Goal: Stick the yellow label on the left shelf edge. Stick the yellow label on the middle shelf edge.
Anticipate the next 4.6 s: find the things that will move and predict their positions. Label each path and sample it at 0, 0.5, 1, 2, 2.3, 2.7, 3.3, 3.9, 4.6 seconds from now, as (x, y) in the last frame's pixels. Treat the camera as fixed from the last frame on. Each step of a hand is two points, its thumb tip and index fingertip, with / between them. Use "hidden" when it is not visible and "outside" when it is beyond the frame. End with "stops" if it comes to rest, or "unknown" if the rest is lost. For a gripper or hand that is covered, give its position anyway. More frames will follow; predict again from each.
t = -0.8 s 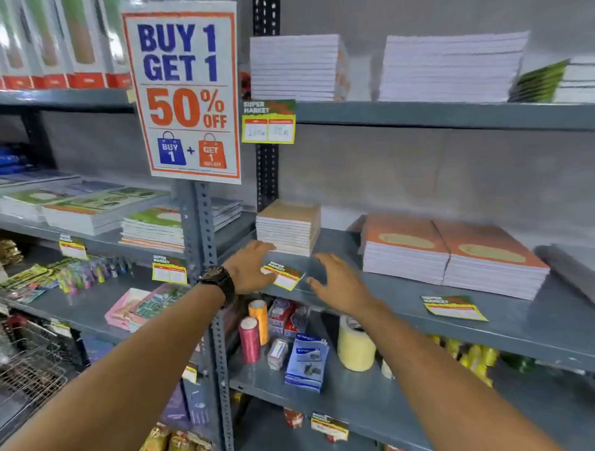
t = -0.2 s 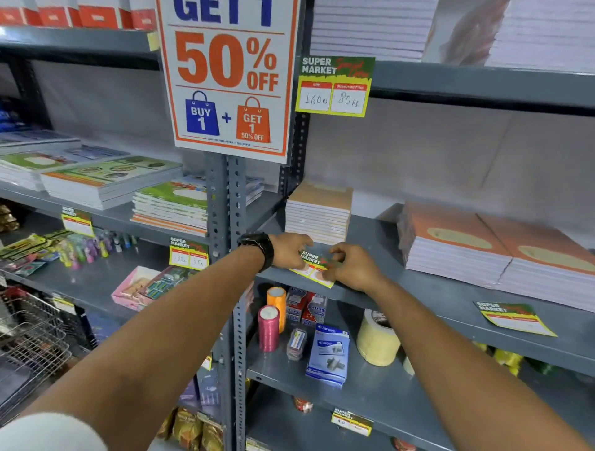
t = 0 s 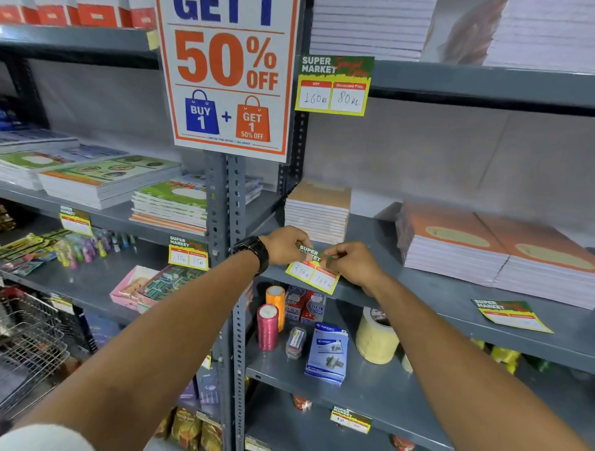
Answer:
yellow and green price label: (314, 270) (306, 298) (304, 293) (310, 294) (312, 296) (291, 288) stops
yellow and green price label: (512, 315) (512, 315) (512, 315) (512, 315) (512, 315) (512, 315) (504, 312) (540, 342) (538, 358)
left hand: (310, 257)/(310, 252) (301, 288)/(298, 282) (302, 285)/(297, 280) (293, 277)/(293, 275) (320, 281)/(310, 268) (400, 285)/(394, 278) (500, 312)/(479, 285) (535, 324)/(532, 323) (528, 353)/(524, 340)
right hand: (323, 268)/(323, 258) (316, 291)/(311, 289) (317, 284)/(319, 287) (321, 285)/(322, 273) (319, 284)/(325, 274) (433, 287)/(435, 281) (530, 316)/(518, 298) (551, 335)/(549, 331) (548, 361)/(549, 356)

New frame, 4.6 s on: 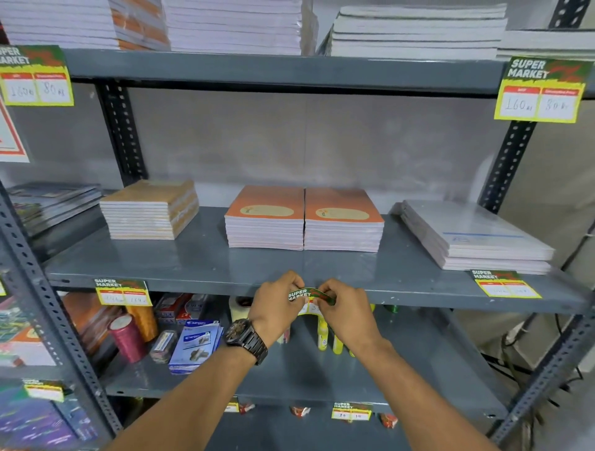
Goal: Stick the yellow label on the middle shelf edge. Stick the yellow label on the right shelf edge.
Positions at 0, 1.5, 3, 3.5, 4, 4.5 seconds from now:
yellow and green price label: (311, 300) (304, 300) (331, 304) stops
yellow and green price label: (504, 284) (504, 284) (530, 283) (547, 312) (536, 323) (533, 318)
left hand: (305, 299)/(301, 289) (289, 292)/(292, 280) (493, 272)/(500, 265) (515, 296)/(505, 295) (507, 309)/(498, 309) (506, 303)/(494, 305)
right hand: (319, 301)/(319, 297) (318, 294)/(313, 280) (521, 279)/(524, 268) (534, 298)/(534, 296) (527, 312)/(523, 308) (527, 306)/(528, 307)

